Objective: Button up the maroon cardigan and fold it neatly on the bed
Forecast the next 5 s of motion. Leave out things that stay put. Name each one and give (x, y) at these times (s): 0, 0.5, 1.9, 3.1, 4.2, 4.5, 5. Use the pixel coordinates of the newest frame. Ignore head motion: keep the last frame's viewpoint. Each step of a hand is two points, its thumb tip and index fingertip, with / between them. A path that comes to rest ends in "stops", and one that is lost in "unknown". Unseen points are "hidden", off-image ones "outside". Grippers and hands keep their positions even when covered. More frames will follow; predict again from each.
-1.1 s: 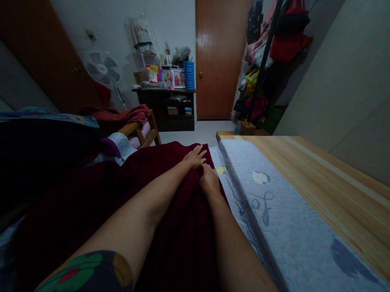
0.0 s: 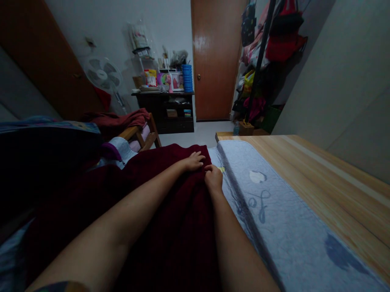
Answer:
maroon cardigan: (165, 219) (165, 241) (158, 242) (152, 233) (154, 219) (150, 214) (162, 222)
left hand: (202, 164)/(205, 159) (203, 190)/(209, 182) (177, 173)/(176, 182) (224, 213)/(216, 188) (209, 194)/(211, 195) (187, 180)/(182, 170) (169, 181)/(167, 182)
right hand: (209, 173)/(203, 169) (233, 155)/(227, 155) (218, 160)/(217, 159) (215, 191)/(219, 187) unknown

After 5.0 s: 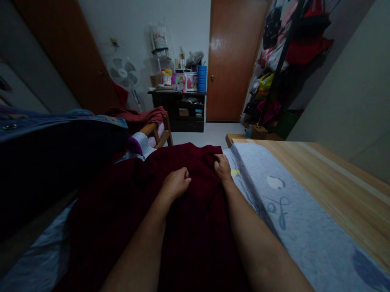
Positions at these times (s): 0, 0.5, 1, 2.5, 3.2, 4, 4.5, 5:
maroon cardigan: (180, 217) (178, 218) (176, 224) (163, 256) (166, 252) (166, 251) (165, 256) (167, 257)
left hand: (188, 179)/(187, 179) (176, 179)/(178, 176) (185, 183)/(177, 178) (124, 224)/(139, 216) (127, 235)/(135, 212) (91, 226)/(94, 213) (99, 283)/(114, 242) (82, 252)/(91, 229)
right hand: (217, 162)/(213, 155) (217, 160)/(212, 156) (207, 166)/(209, 158) stops

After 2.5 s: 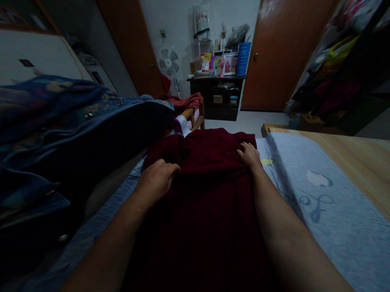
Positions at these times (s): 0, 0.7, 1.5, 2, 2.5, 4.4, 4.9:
maroon cardigan: (195, 207) (197, 206) (197, 204) (197, 207) (198, 208) (194, 226) (188, 237)
left hand: (174, 175)/(182, 173) (173, 185)/(178, 171) (157, 170)/(156, 164) (162, 200)/(168, 184) (154, 181)/(156, 172) unknown
right hand: (238, 150)/(240, 144) (238, 150)/(240, 144) (239, 150)/(240, 144) (239, 150)/(239, 144) (239, 150)/(239, 144) (219, 200)/(219, 187) (218, 207)/(210, 198)

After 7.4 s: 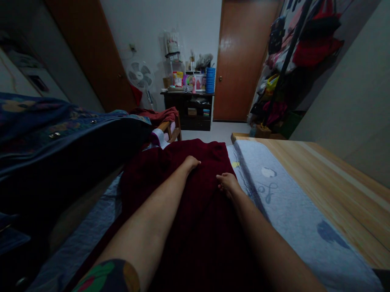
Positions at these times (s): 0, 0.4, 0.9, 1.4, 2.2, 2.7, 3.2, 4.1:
maroon cardigan: (189, 209) (190, 209) (188, 210) (187, 213) (184, 215) stops
left hand: (201, 161)/(200, 160) (199, 160)/(202, 154) (214, 175)/(211, 166) (212, 180)/(211, 173) (201, 176)/(198, 180) (199, 169)/(195, 171) (195, 173)/(194, 176) (167, 184)/(172, 177)
right hand: (217, 176)/(221, 177) (216, 178)/(220, 179) (221, 170)/(217, 165) (216, 172)/(216, 166) (212, 185)/(213, 175) (215, 184)/(216, 174) (215, 183)/(213, 176) (219, 184)/(213, 174)

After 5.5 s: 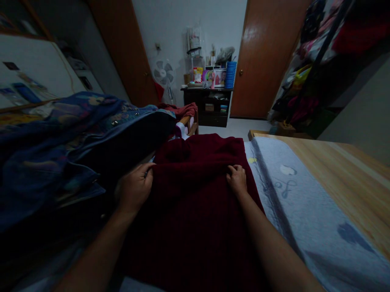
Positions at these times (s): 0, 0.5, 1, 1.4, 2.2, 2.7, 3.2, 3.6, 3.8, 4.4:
maroon cardigan: (196, 203) (194, 203) (195, 202) (195, 200) (197, 201) (196, 201) (195, 200) (195, 199) (196, 194) (197, 201)
left hand: (152, 169)/(157, 165) (169, 172)/(158, 158) (176, 199)/(185, 193) (171, 191)/(181, 184) (178, 178)/(184, 168) (176, 154)/(179, 152) (177, 142)/(180, 139) (179, 138)/(184, 136) (184, 135)/(189, 131) (176, 179)/(174, 179)
right hand: (228, 174)/(227, 167) (227, 173)/(224, 170) (224, 175)/(223, 173) (225, 174)/(223, 172) (231, 172)/(228, 167) (234, 171)/(232, 165) (235, 174)/(233, 170) (237, 175)/(232, 167) (237, 175)/(231, 168) (229, 174)/(228, 171)

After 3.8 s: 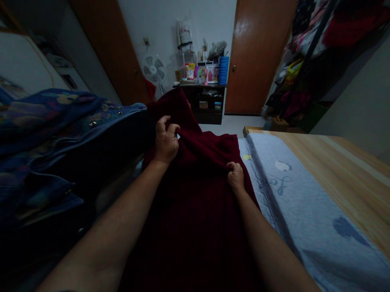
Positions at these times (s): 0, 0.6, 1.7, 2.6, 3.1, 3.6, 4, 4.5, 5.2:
maroon cardigan: (189, 196) (191, 204) (196, 199) (197, 199) (195, 200) (193, 201) stops
left hand: (173, 134)/(179, 130) (167, 182)/(166, 182) (203, 160)/(197, 165) (205, 178)/(208, 171) (185, 161)/(187, 161) (167, 178)/(173, 178) (177, 200)/(175, 194) (192, 185)/(194, 181) (183, 186)/(177, 182)
right hand: (232, 174)/(226, 167) (224, 173)/(223, 170) (224, 173)/(224, 170) (224, 174)/(224, 171) stops

